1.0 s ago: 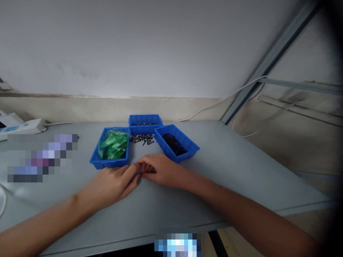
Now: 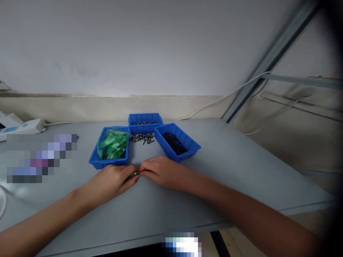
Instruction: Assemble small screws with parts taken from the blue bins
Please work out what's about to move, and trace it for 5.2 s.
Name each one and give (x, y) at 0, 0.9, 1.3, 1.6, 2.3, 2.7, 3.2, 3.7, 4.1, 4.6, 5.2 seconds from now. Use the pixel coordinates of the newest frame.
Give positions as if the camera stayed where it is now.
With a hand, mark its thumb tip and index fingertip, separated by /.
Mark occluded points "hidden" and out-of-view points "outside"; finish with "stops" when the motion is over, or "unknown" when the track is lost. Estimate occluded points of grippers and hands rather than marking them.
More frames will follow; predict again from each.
small black screw with silver nut: (137, 173) (137, 170) (138, 169) (140, 169) (140, 170) (141, 168) (137, 172) (140, 175) (139, 172) stops
left hand: (137, 178)/(135, 178) (137, 176)/(138, 171) (137, 174)/(138, 170) (137, 175)/(139, 172) (137, 175)/(137, 175) (137, 175)/(138, 173) (137, 177)/(136, 175) (138, 180)/(135, 180) (138, 177)/(136, 177) (138, 174)/(136, 173) (137, 176)/(137, 172)

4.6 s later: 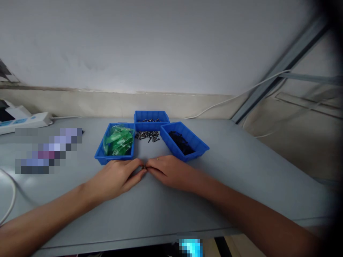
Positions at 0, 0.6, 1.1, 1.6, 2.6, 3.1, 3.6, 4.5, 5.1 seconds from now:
left hand: (144, 172)/(142, 171) (143, 174)/(143, 170) (142, 177)/(139, 178) (143, 175)/(137, 178) (143, 173)/(143, 168) (143, 176)/(138, 180) (143, 176)/(139, 177) (143, 173)/(142, 171) (142, 174)/(141, 172)

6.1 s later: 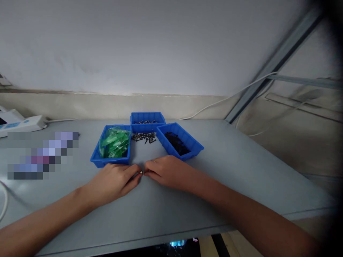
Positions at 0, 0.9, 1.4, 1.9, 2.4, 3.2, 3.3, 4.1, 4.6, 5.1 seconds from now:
left hand: (139, 176)/(136, 177) (140, 175)/(139, 174) (139, 176)/(140, 171) (140, 179)/(138, 179) (140, 177)/(134, 180) (140, 174)/(136, 176) stops
right hand: (147, 174)/(150, 174) (147, 171)/(149, 178) (146, 174)/(149, 176) (152, 197)/(153, 186) (146, 175)/(145, 175) (145, 173)/(146, 173) (146, 172)/(146, 173) (147, 173)/(149, 173) (146, 171)/(148, 171) (145, 170)/(147, 173)

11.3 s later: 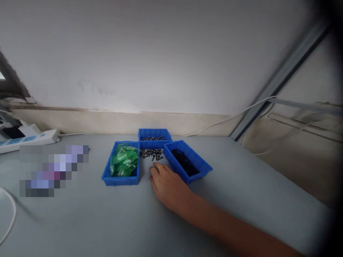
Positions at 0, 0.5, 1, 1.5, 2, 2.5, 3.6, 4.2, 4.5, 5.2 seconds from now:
right hand: (154, 178)/(152, 177) (151, 174)/(152, 165) (150, 175)/(149, 164) (159, 173)/(152, 169) (158, 178)/(156, 181) (154, 187)/(149, 190) (154, 192)/(154, 192) (153, 195)/(150, 192) (152, 196)/(153, 197) (152, 199)/(157, 200)

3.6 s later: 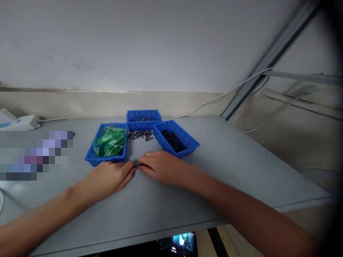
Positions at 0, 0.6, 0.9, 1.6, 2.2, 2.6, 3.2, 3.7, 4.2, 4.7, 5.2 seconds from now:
left hand: (133, 171)/(127, 174) (132, 172)/(130, 174) (132, 173)/(130, 177) (133, 174)/(131, 181) (131, 173)/(129, 177) (132, 173)/(128, 176) (133, 170)/(128, 176) (133, 171)/(134, 171) (131, 175)/(128, 178) (132, 173)/(128, 176) (131, 170)/(128, 172)
right hand: (140, 168)/(141, 168) (138, 170)/(136, 168) (138, 172)/(140, 173) (138, 174)/(144, 175) (139, 170)/(143, 172) (140, 172)/(144, 173) (139, 169)/(142, 170) (138, 170)/(141, 171) (140, 175)/(142, 173) (140, 171)/(143, 171) (140, 167)/(144, 169)

